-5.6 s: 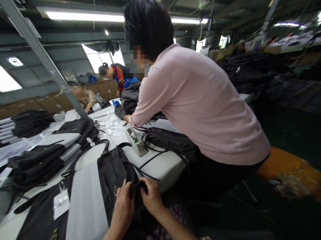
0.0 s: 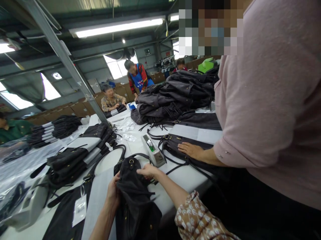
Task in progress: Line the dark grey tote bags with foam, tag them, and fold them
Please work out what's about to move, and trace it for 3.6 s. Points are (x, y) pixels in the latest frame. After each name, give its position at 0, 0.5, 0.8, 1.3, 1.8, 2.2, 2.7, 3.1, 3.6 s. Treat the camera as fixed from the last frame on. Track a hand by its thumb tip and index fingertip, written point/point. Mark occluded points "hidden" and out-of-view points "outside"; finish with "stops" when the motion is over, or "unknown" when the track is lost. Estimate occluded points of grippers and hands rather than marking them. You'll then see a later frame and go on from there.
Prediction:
dark grey tote bag: (118, 203) (120, 202) (121, 198) (118, 206) (115, 209) (113, 214) (116, 205) (109, 214) (108, 217)
left hand: (124, 179)/(126, 168) (128, 169)/(130, 165) (128, 167)/(129, 166) (131, 168)/(130, 163) (141, 171)/(136, 165) (142, 170)/(133, 165) unknown
right hand: (136, 172)/(141, 176) (141, 180)/(142, 178) (143, 172)/(141, 167) (141, 169)/(138, 169) (145, 175)/(148, 181) (153, 177)/(152, 172) (149, 210)/(150, 203) (151, 198)/(149, 193) (151, 229)/(148, 209)

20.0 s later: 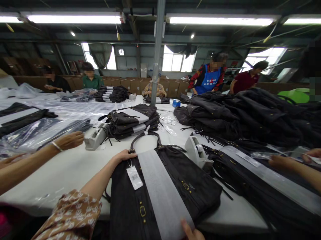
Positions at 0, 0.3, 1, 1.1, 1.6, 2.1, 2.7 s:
dark grey tote bag: (160, 193) (159, 192) (157, 191) (159, 187) (156, 182) (155, 185) (158, 185)
white hang tag: (134, 177) (134, 177) (141, 177) (142, 177) (146, 163) (146, 165) (146, 162)
white foam strip: (161, 192) (161, 192) (159, 186) (160, 183) (157, 178) (157, 182) (157, 182)
left hand: (137, 155)/(133, 154) (129, 178)/(139, 163) (133, 173)/(137, 169) (133, 173)/(137, 170) (135, 165)/(137, 159) (140, 168)/(138, 164) (142, 162)/(138, 161)

